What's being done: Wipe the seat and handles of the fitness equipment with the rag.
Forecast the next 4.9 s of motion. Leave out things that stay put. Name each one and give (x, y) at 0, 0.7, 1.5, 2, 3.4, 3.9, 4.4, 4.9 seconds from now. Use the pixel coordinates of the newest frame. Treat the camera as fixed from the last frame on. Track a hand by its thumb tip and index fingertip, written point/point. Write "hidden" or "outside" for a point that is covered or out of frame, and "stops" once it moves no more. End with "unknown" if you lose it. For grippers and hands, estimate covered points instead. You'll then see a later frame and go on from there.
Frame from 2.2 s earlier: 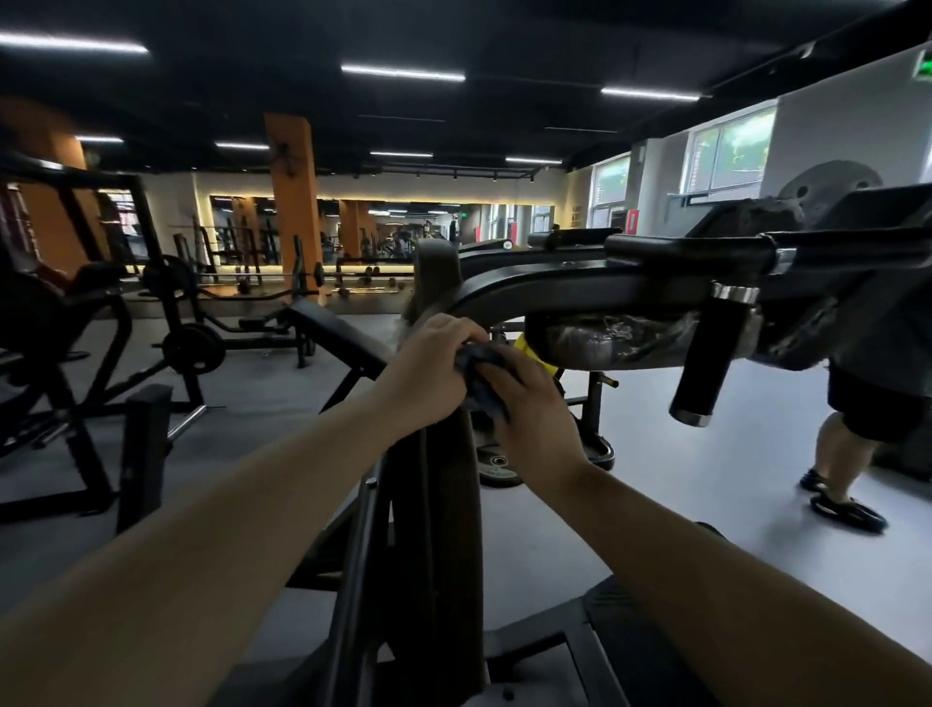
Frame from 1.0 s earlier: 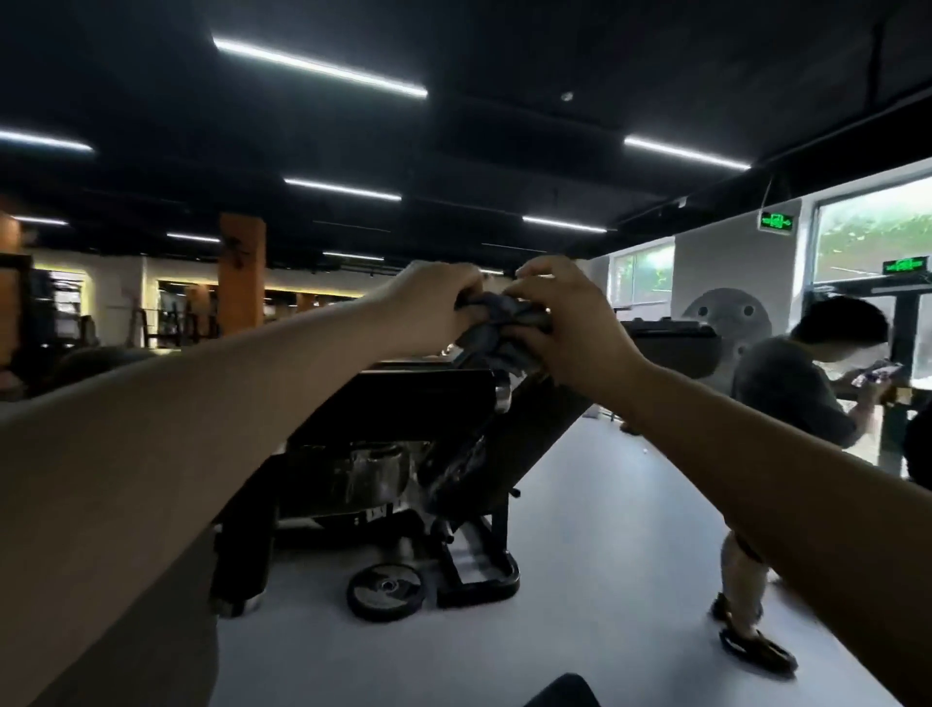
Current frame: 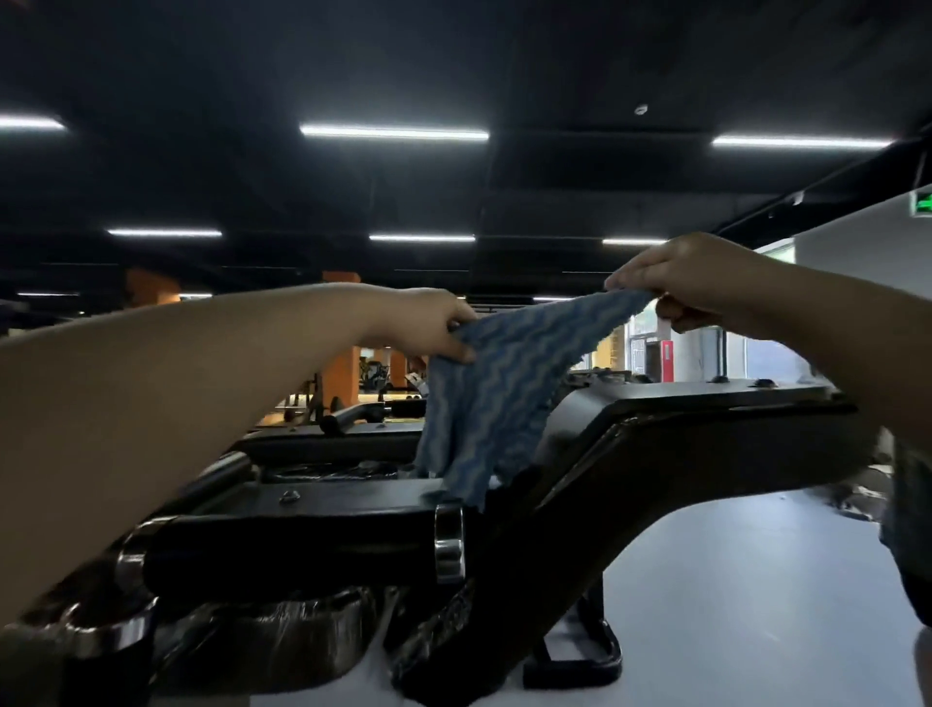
blue wavy-patterned rag: (507, 379) (592, 419) (650, 392) (701, 389) (504, 479) (380, 500) (488, 488) (598, 407)
left hand: (481, 352)/(488, 350) (624, 366)/(626, 361) (721, 386)/(715, 386) (756, 371)/(772, 371) unknown
right hand: (619, 281)/(602, 293) (650, 315)/(645, 317) (720, 380)/(711, 393) (790, 370)/(781, 398) (511, 486)/(500, 485) (435, 465)/(427, 465) (533, 419)/(530, 422) (654, 366)/(646, 377)

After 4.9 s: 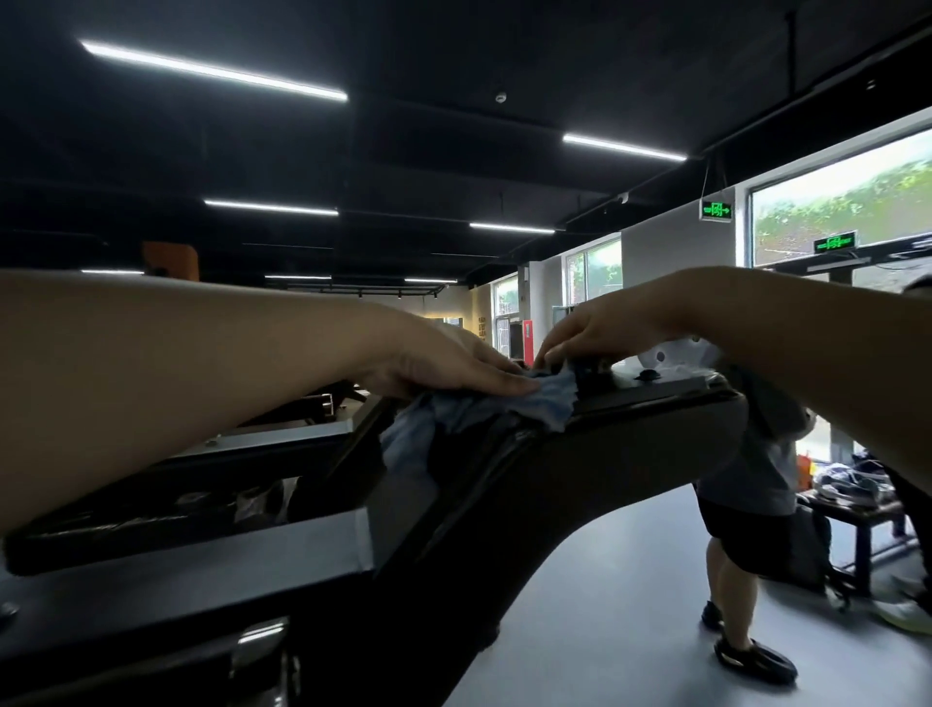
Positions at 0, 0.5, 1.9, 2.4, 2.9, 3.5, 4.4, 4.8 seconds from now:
blue wavy-patterned rag: (481, 410) (581, 385) (195, 558) (77, 589) (384, 481) (544, 390) (541, 421) (421, 528)
left hand: (549, 399)/(531, 391) (636, 377)/(629, 383) unknown
right hand: (538, 358)/(529, 370) (643, 345)/(631, 372) (267, 561)/(237, 559) (245, 518)/(232, 532) (452, 381)/(434, 408) (604, 359)/(576, 372) (643, 415)/(582, 364) (493, 477)/(434, 407)

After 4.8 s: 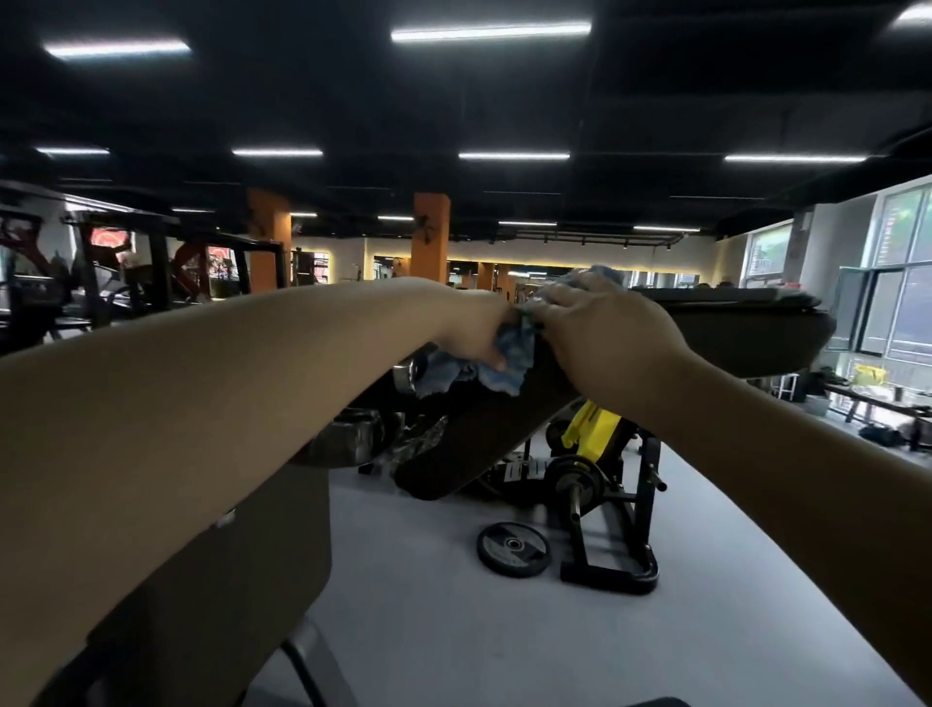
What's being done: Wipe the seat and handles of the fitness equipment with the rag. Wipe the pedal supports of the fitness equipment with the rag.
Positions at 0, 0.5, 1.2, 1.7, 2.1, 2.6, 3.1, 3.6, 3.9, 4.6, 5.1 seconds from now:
blue wavy-patterned rag: (502, 354) (489, 373) outside outside outside outside outside outside outside outside outside
left hand: (511, 367)/(509, 345) (487, 423)/(482, 422) outside outside outside outside outside outside outside outside outside
right hand: (548, 330)/(521, 283) (533, 430)/(518, 397) outside outside outside outside outside outside outside outside outside

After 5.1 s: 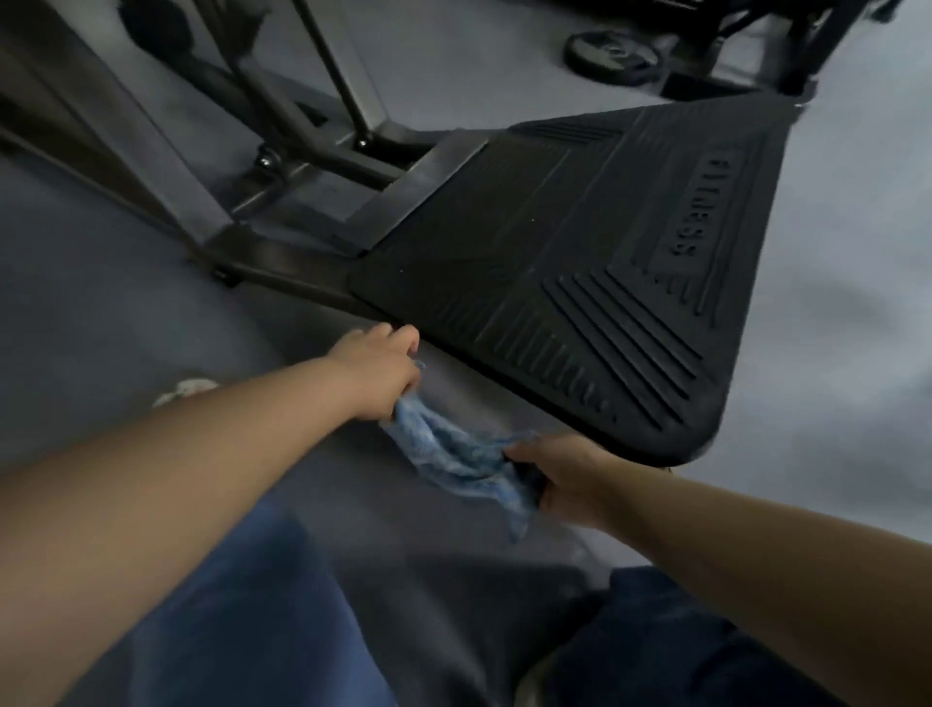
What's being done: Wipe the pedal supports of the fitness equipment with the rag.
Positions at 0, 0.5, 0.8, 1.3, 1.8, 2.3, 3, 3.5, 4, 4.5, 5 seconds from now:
blue wavy-patterned rag: (466, 459) (529, 488) (544, 523) (613, 486) (682, 473) (668, 444) (671, 422) (652, 443) (654, 413) (644, 472) (641, 471)
left hand: (401, 414)/(411, 392) (456, 438)/(473, 425) (487, 490)/(478, 479) (545, 481)/(544, 478) (607, 482)/(604, 486) (598, 458)/(587, 452) (658, 432)/(642, 396) (629, 436)/(611, 424) (623, 399)/(597, 384) (622, 461)/(605, 466) (611, 464)/(612, 469)
right hand: (506, 455)/(491, 460) (574, 474)/(575, 477) (604, 515)/(605, 494) (675, 475)/(685, 483) (722, 419)/(721, 424) (704, 398)/(701, 405) (665, 439)/(685, 385) (664, 482)/(658, 431) (652, 454)/(656, 402) (660, 508)/(656, 455) (660, 511)/(658, 463)

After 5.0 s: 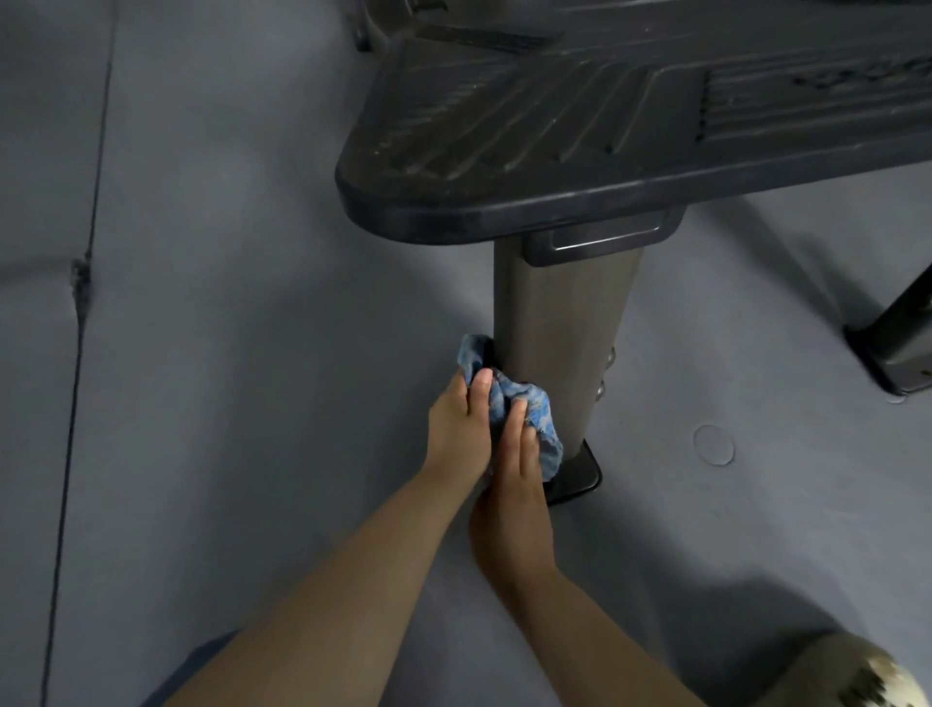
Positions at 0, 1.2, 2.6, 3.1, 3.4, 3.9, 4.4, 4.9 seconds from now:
blue wavy-patterned rag: (513, 408) (514, 445) (550, 412) (605, 289) (592, 293) (571, 289) (528, 308) (550, 314)
left hand: (480, 365)/(489, 385) (473, 423)/(513, 431) (507, 408)/(545, 414) (542, 259)/(579, 261) unknown
right hand: (501, 476)/(529, 403) (495, 486)/(539, 425) (560, 434)/(573, 376) (630, 314)/(601, 260) (640, 294)/(616, 242) (621, 249)/(604, 224) (575, 265)/(532, 284) (582, 286)/(570, 283)

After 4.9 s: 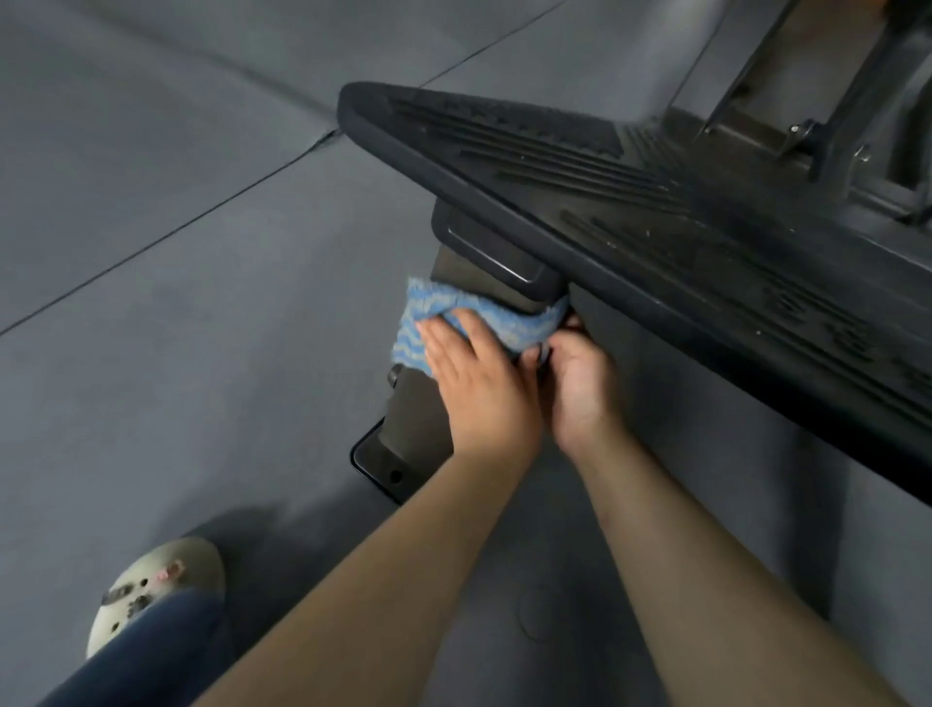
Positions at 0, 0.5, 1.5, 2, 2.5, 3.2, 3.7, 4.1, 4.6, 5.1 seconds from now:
blue wavy-patterned rag: (473, 327) (460, 340) (436, 411) (440, 455) (436, 440) (453, 480) (562, 586) (785, 679) outside outside
left hand: (529, 336)/(454, 318) (511, 380)/(441, 337) (463, 442)/(416, 410) (466, 483)/(402, 447) (460, 457)/(397, 417) (456, 525)/(457, 488) (564, 616)/(578, 620) (829, 701)/outside outside outside
right hand: (530, 346)/(511, 325) (524, 350)/(490, 351) (490, 415)/(464, 425) (493, 424)/(465, 435) (487, 404)/(459, 406) (461, 502)/(443, 494) (575, 578)/(542, 581) (768, 677)/(760, 604) outside outside

